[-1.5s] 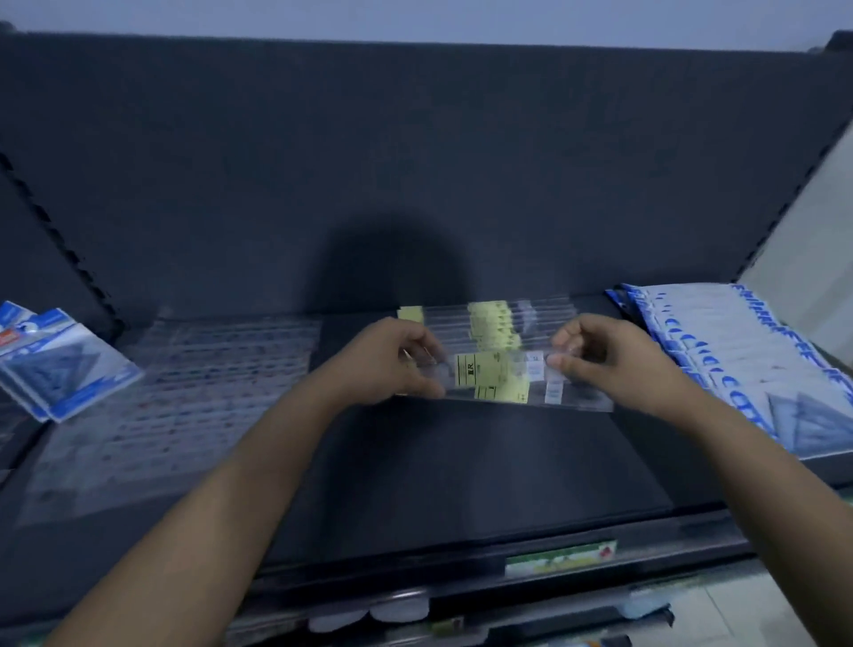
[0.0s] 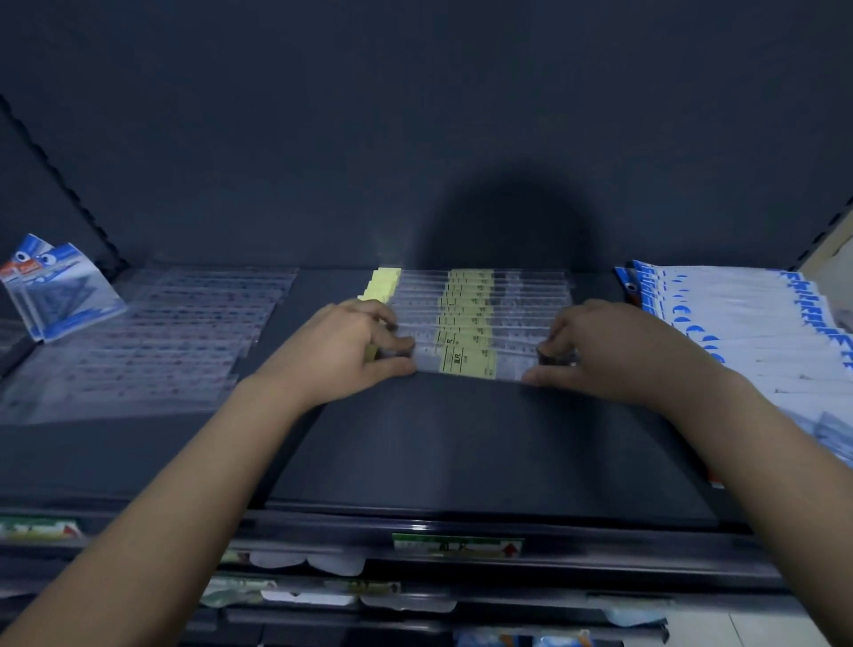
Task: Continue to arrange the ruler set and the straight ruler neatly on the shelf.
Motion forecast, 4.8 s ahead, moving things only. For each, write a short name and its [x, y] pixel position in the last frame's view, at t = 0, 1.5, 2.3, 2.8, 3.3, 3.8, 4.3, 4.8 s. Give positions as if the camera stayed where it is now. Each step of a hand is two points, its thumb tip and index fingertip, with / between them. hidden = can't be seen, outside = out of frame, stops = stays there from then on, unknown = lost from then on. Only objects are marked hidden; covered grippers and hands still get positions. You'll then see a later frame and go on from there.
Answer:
clear ruler with yellow label: hidden outside outside outside outside [47, 521] [58, 477] [81, 442]
clear ruler in transparent sleeve: hidden hidden outside outside outside [75, 400] [69, 414] [101, 396]
left hand: [414, 363]/[417, 350] outside outside outside outside [88, 380]/[97, 373] [74, 401]/[82, 389] [101, 402]/[111, 383]
right hand: [524, 373]/[554, 369] outside outside outside outside [135, 501]/[152, 486] [129, 456]/[138, 453] [154, 435]/[149, 433]

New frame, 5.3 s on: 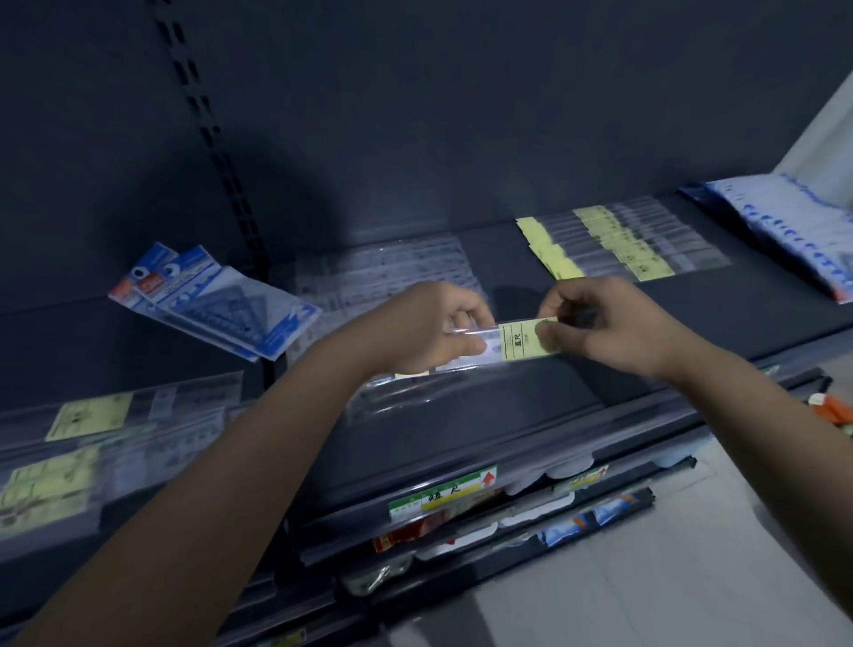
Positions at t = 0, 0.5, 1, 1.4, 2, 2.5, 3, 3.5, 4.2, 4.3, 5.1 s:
clear ruler with yellow label: [514, 341] [657, 271] [675, 267] hidden hidden hidden hidden hidden hidden hidden hidden
clear ruler in transparent sleeve: outside outside outside outside outside outside outside outside outside outside [393, 363]
clear ruler with yellow label: hidden hidden hidden hidden hidden hidden hidden [26, 416] [4, 393] [34, 377] [444, 426]
left hand: [485, 346]/[488, 335] [612, 280]/[614, 264] [625, 281]/[621, 258] [545, 301]/[522, 282] [24, 556]/outside outside outside outside outside outside [371, 345]/[379, 352]
right hand: [535, 331]/[545, 334] [686, 262]/[698, 264] [696, 267]/[694, 255] [636, 278]/[619, 255] [222, 444]/[237, 382] [127, 388]/[144, 367] [8, 395]/[58, 343] [55, 426]/[61, 389] [32, 385]/[45, 381] [59, 377]/[72, 376] [481, 408]/[472, 405]

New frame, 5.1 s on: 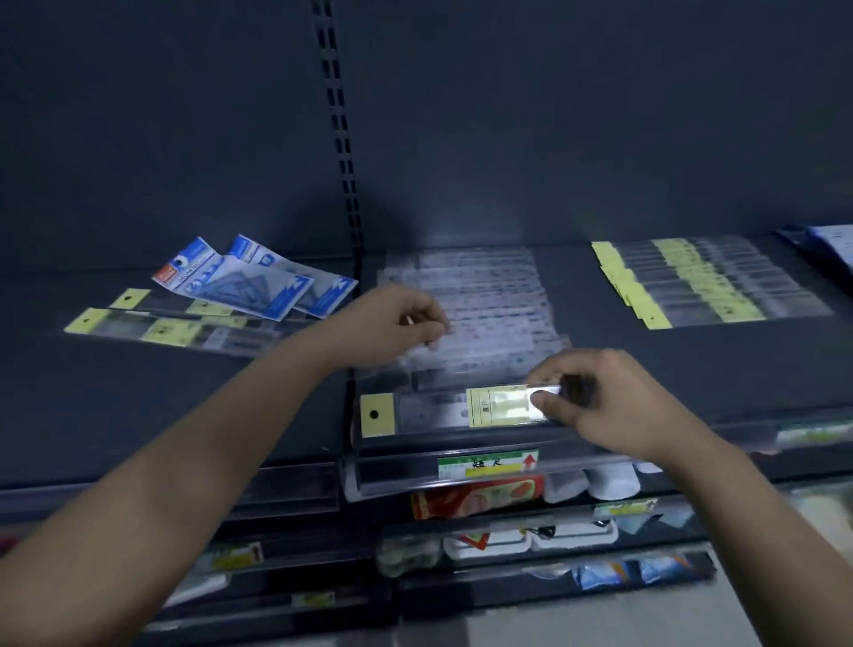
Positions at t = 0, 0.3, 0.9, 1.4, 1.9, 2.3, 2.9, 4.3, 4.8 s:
clear ruler in transparent sleeve: [460, 344] [473, 366] [461, 392] [461, 392] [461, 392] [461, 392] [492, 385] hidden hidden
clear ruler with yellow label: [496, 407] [495, 420] [676, 374] [744, 317] [744, 321] [747, 320] hidden hidden hidden
blue and white ruler set packet: [237, 284] [237, 284] [237, 284] [237, 284] [237, 284] [237, 284] [237, 284] [237, 291] [207, 314]
blue and white ruler set packet: [296, 273] [296, 273] [296, 273] [296, 273] [296, 273] [296, 273] [296, 273] [296, 273] [269, 274]
left hand: [443, 325]/[450, 332] [485, 363]/[484, 363] [708, 345]/[668, 338] [724, 323]/[705, 299] [706, 324]/[691, 316] [730, 318]/[680, 282] [512, 393]/[496, 355] [177, 291]/[188, 264] [177, 334]/[196, 282]
right hand: [532, 396]/[524, 392] [535, 410]/[528, 407] [723, 362]/[719, 361] [787, 313]/[785, 302] [791, 319]/[780, 312] [795, 323]/[789, 299] [561, 392]/[543, 345] [224, 295]/[251, 259] [257, 280]/[258, 253]

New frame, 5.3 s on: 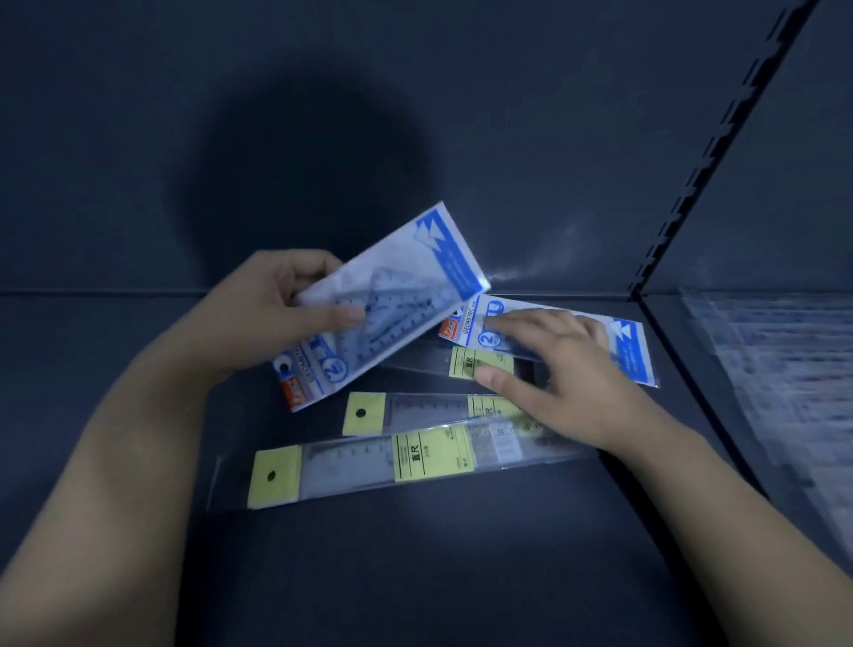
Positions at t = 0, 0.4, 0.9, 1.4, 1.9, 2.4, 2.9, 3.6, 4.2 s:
blue and white ruler set packet: [381, 307] [364, 297] [369, 302] [376, 305] [463, 324] outside outside outside outside
blue and white ruler set packet: [549, 336] [544, 337] [559, 318] stops
clear ruler with yellow label: [477, 364] [477, 364] [476, 364] [478, 371] [576, 366] outside outside outside outside
left hand: [365, 317]/[361, 304] [351, 298]/[348, 287] [358, 300]/[355, 294] [363, 302]/[358, 298] [441, 309]/[448, 304] outside outside outside outside
right hand: [481, 373]/[475, 320] [468, 366]/[467, 342] [471, 377]/[478, 349] [482, 385]/[503, 359] [634, 362]/[596, 339] outside outside outside outside

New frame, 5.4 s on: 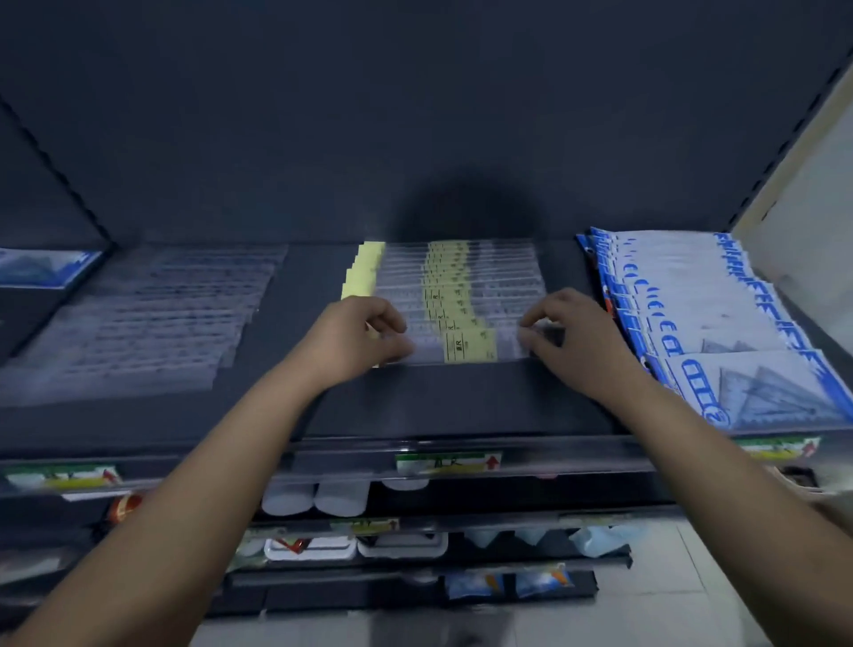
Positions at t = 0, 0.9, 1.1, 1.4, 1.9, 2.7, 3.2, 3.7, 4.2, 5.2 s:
clear ruler with yellow label: outside outside outside outside outside outside outside [97, 408] [342, 406] [453, 357]
clear ruler with yellow label: outside outside outside outside outside outside outside outside [333, 318] hidden
left hand: [414, 343]/[404, 332] [43, 360]/[37, 343] outside outside outside outside outside outside [312, 303]/[309, 302] [393, 331]/[372, 343]
right hand: [523, 336]/[523, 330] [124, 343]/[187, 330] outside outside outside outside outside [104, 386]/[119, 393] [366, 392]/[346, 391] [458, 342]/[453, 341]

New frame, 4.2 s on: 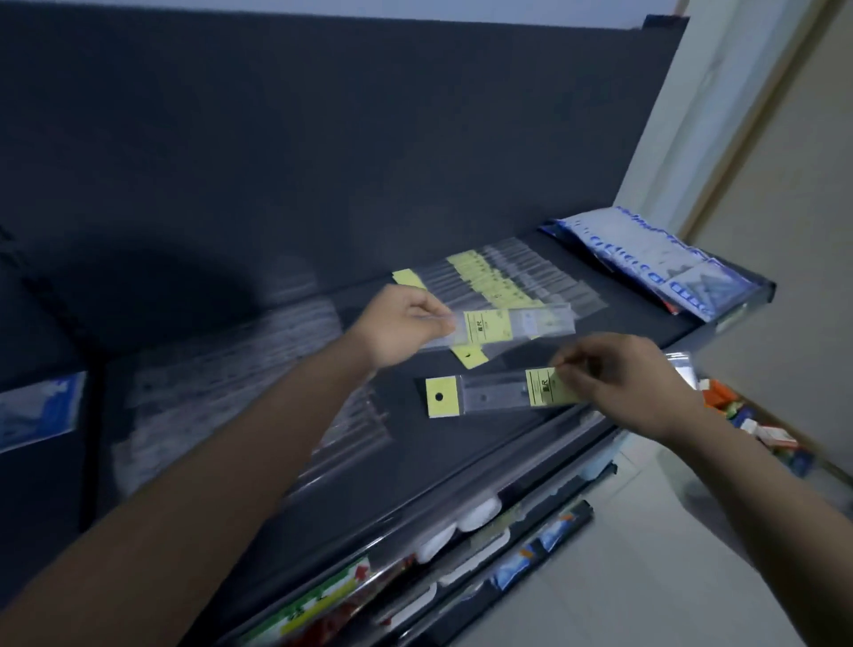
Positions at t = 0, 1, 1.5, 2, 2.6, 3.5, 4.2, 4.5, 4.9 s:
blue and white ruler set packet: [33, 411] [33, 411] [33, 411] [33, 411] [33, 411] outside outside [136, 524] [494, 517]
clear ruler with yellow label: [552, 387] [557, 332] hidden hidden hidden hidden hidden hidden hidden
clear ruler with yellow label: outside outside outside outside outside outside outside outside [314, 519]
left hand: [453, 323]/[452, 323] [526, 323]/[506, 341] [362, 435]/[248, 426] outside outside outside outside outside [279, 567]/[279, 560]
right hand: [560, 369]/[551, 373] [556, 319]/[549, 320] [428, 379]/[415, 366] [29, 587]/[18, 543] outside outside outside outside/[56, 579] [527, 589]/[535, 568]

